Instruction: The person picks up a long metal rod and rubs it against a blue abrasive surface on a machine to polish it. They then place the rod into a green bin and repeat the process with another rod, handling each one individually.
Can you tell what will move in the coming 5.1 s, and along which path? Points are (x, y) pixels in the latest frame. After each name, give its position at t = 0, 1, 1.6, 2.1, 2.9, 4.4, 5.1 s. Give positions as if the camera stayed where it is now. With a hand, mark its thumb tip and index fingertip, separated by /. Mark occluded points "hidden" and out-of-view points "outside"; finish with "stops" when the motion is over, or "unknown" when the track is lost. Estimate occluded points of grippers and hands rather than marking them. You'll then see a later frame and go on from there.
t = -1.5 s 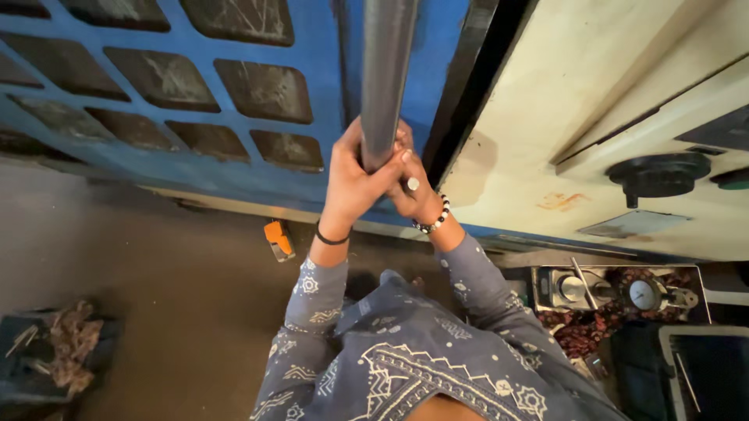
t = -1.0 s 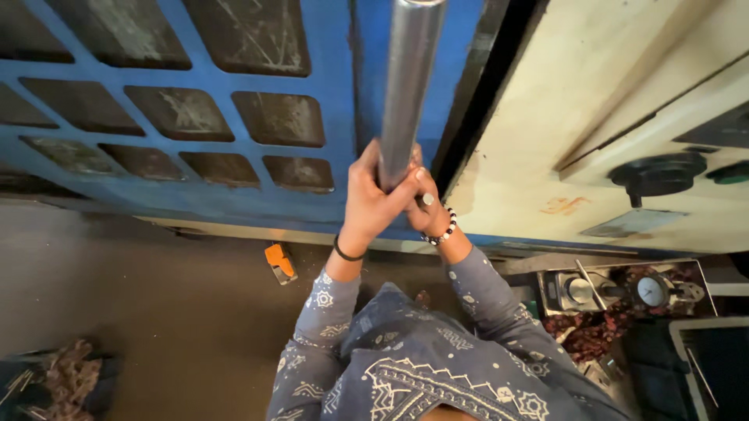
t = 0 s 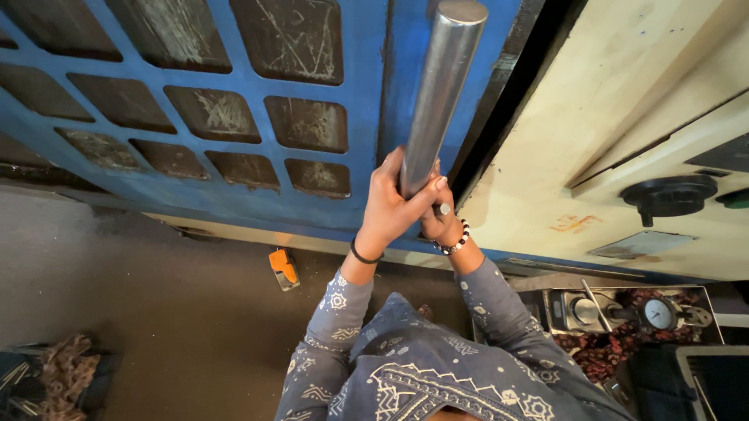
blue sliding machine door with steel handle: (260, 123) (250, 117) (251, 118) (253, 117) (289, 129) (284, 133) (155, 152)
short thin metal rod: (442, 210) (434, 205) (435, 205) (436, 204) (441, 209) (382, 188) (249, 176)
left hand: (438, 181)/(429, 164) (430, 176)/(420, 157) (430, 176)/(418, 152) (431, 175)/(420, 152) (438, 179)/(434, 157) (373, 143)/(354, 134) (242, 132)/(213, 123)
right hand: (419, 207)/(406, 176) (412, 197)/(398, 171) (411, 196)/(399, 172) (413, 197)/(400, 168) (420, 204)/(416, 168) (364, 186)/(345, 158) (232, 179)/(215, 135)

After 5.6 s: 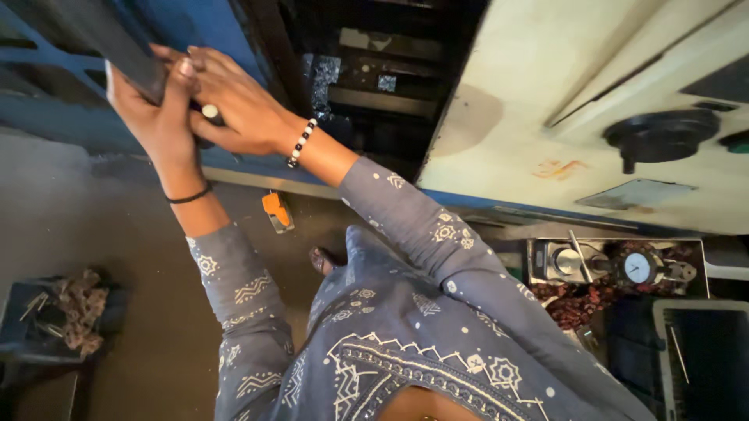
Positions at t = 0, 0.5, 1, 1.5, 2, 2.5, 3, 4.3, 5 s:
blue sliding machine door with steel handle: (94, 70) (158, 82) (198, 87) (170, 134) (126, 161) (113, 159) (117, 141) (127, 155) (131, 125)
short thin metal rod: (212, 117) (322, 146) (385, 163) (348, 189) (322, 213) (312, 217) (311, 202) (296, 220) (318, 192)
left hand: (187, 60)/(165, 56) (305, 90)/(287, 82) (387, 116)/(370, 96) (356, 135)/(344, 115) (341, 143)/(326, 138) (338, 145)/(322, 137) (334, 142)/(317, 133) (324, 141)/(309, 130) (331, 143)/(317, 140)
right hand: (191, 118)/(162, 70) (295, 139)/(277, 91) (362, 145)/(350, 116) (350, 153)/(348, 104) (327, 174)/(301, 153) (316, 179)/(295, 135) (316, 164)/(302, 127) (303, 185)/(294, 116) (325, 156)/(312, 130)

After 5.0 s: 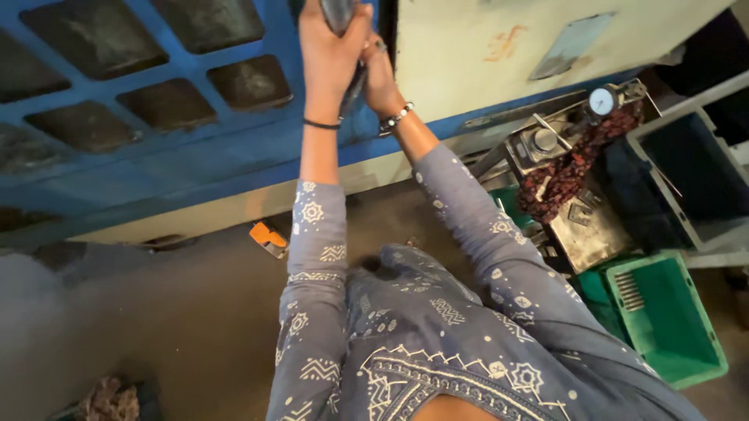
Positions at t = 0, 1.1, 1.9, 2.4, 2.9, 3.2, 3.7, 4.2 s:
blue sliding machine door with steel handle: (193, 64) (179, 60) (264, 33) (262, 31) (271, 25) (270, 25) (274, 26) (258, 11)
short thin metal rod: (360, 80) (354, 85) (395, 70) (395, 71) (395, 71) (396, 72) (398, 72) (395, 58)
left hand: (367, 8)/(353, 13) outside outside outside outside outside outside outside
right hand: (360, 33)/(336, 26) (347, 35)/outside (371, 36)/outside unknown

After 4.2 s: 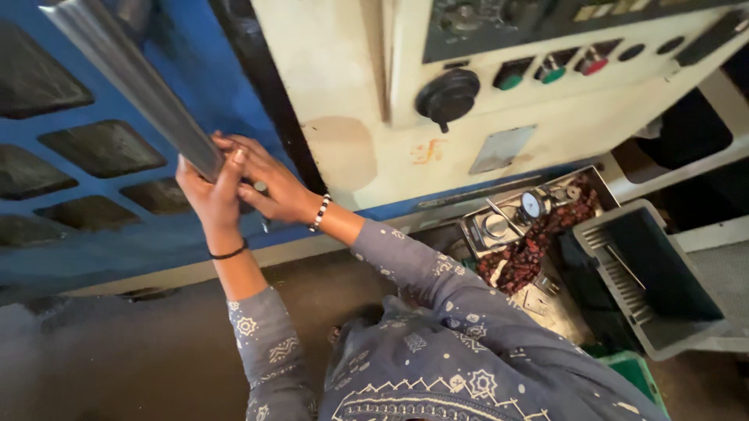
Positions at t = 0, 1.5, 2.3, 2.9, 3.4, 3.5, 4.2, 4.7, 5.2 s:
blue sliding machine door with steel handle: (99, 185) (54, 185) (47, 138) (78, 135) (70, 146) (73, 147) (75, 153) (66, 142) (55, 176)
short thin metal rod: (261, 201) (238, 199) (226, 197) (255, 244) (218, 233) (217, 232) (231, 247) (213, 236) (206, 226)
left hand: (239, 152)/(223, 145) (226, 155)/(209, 140) (209, 175)/(197, 162) (209, 221)/(208, 204) (191, 217)/(180, 202) (189, 216)/(180, 205) (200, 221)/(196, 219) (195, 219)/(187, 217) (191, 211)/(174, 203)
right hand: (237, 191)/(221, 143) (224, 182)/(211, 150) (214, 183)/(195, 163) (226, 231)/(218, 215) (202, 240)/(177, 218) (200, 236)/(177, 216) (206, 226)/(197, 218) (189, 226)/(184, 218) (186, 220)/(174, 207)

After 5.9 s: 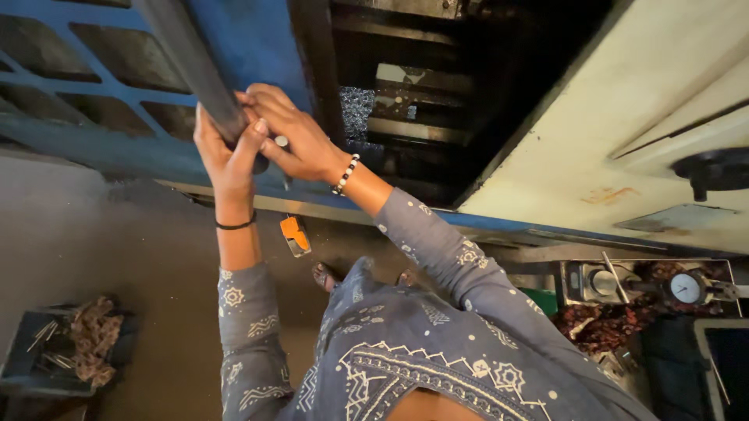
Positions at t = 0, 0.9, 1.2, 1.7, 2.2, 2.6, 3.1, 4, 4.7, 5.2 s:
blue sliding machine door with steel handle: (135, 94) (280, 127) (294, 128) (286, 123) (281, 123) (285, 123) (284, 125) (289, 120) (254, 102) (169, 88)
short thin metal rod: (282, 150) (411, 186) (419, 190) (423, 191) (423, 192) (423, 193) (422, 193) (424, 190) (385, 173) (370, 148)
left hand: (260, 122)/(241, 99) (411, 149)/(391, 128) (421, 155)/(399, 129) (421, 158)/(403, 131) (424, 159)/(407, 131) (425, 162)/(408, 133) (422, 164)/(403, 131) (419, 164)/(402, 133) (382, 144)/(363, 114) (314, 126)/(287, 108)
right hand: (259, 144)/(243, 107) (395, 171)/(390, 130) (404, 178)/(402, 128) (411, 180)/(398, 132) (417, 182)/(407, 128) (415, 184)/(403, 133) (412, 186)/(396, 136) (415, 181)/(396, 135) (372, 165)/(355, 122) (362, 116)/(343, 125)

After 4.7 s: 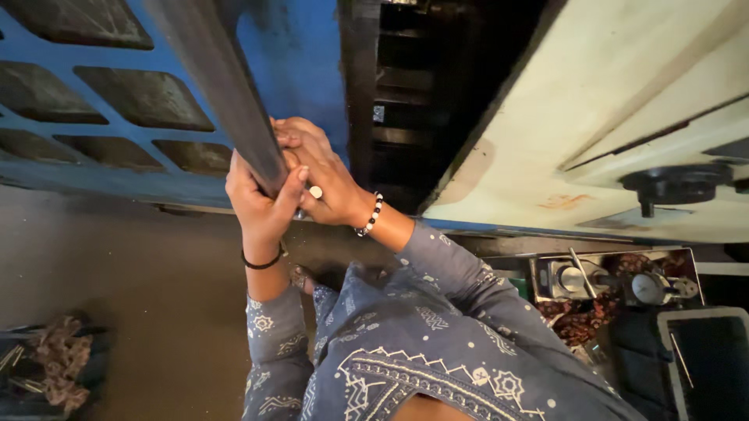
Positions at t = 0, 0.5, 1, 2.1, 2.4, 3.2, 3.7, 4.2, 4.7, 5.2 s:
blue sliding machine door with steel handle: (138, 131) (34, 118) outside outside outside (21, 98) (26, 115) (41, 150) (63, 193) (75, 157)
short thin metal rod: (311, 196) (293, 169) (333, 155) (319, 157) (300, 121) (274, 69) (284, 76) (289, 70) (288, 79) (285, 83)
left hand: (304, 165)/(278, 134) (227, 149)/(190, 131) (159, 151)/(127, 133) (123, 151)/(111, 147) (119, 146)/(107, 145) (101, 164)/(79, 174) (91, 174)/(71, 179) (79, 193)/(48, 199) (81, 220)/(48, 222) (73, 193)/(62, 192)
right hand: (293, 190)/(273, 141) (277, 136)/(263, 144) (363, 123)/(347, 124) (314, 121)/(314, 122) (306, 64)/(290, 71) (304, 25)/(290, 22) (310, 31)/(292, 43) (270, 49)/(297, 43) (265, 84)/(279, 44) (254, 80)/(271, 41)

